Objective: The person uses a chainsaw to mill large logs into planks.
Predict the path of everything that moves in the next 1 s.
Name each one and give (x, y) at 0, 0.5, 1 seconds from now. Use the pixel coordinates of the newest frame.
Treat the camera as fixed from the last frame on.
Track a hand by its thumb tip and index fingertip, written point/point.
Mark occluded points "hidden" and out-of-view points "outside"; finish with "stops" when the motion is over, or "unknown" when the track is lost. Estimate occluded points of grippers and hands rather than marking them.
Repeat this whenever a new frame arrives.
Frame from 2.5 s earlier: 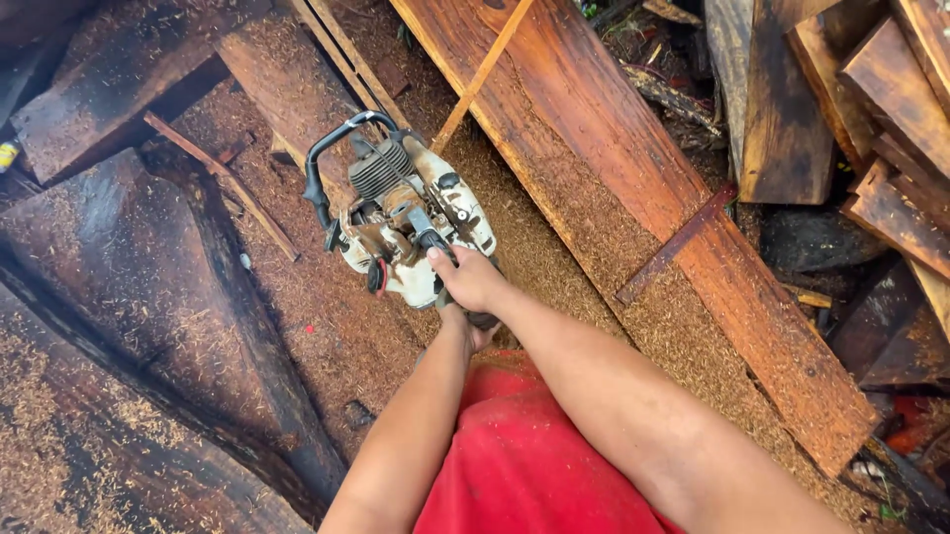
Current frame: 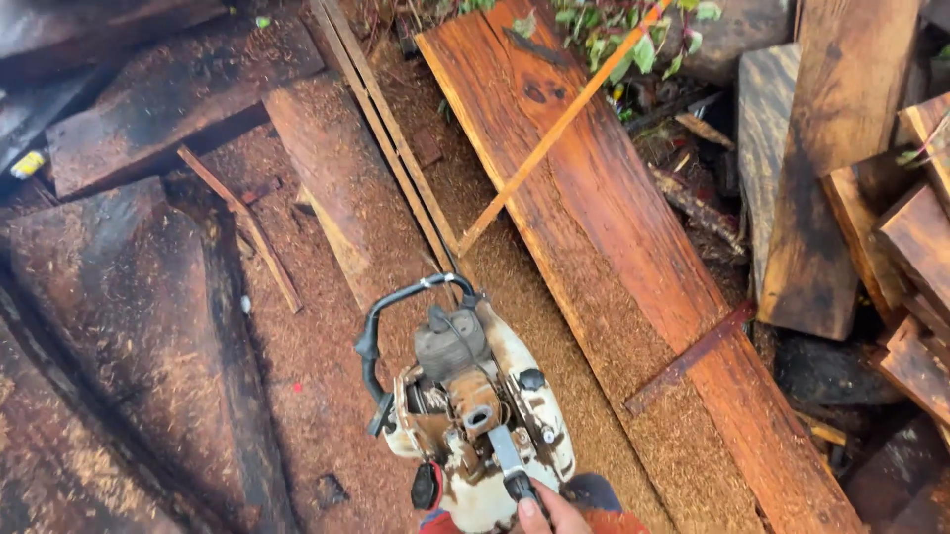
white chainsaw with black handle: (465, 400) (462, 372) (437, 333)
right hand: (522, 505)/(523, 483) (510, 467)/(497, 453) (484, 424)/(478, 414)

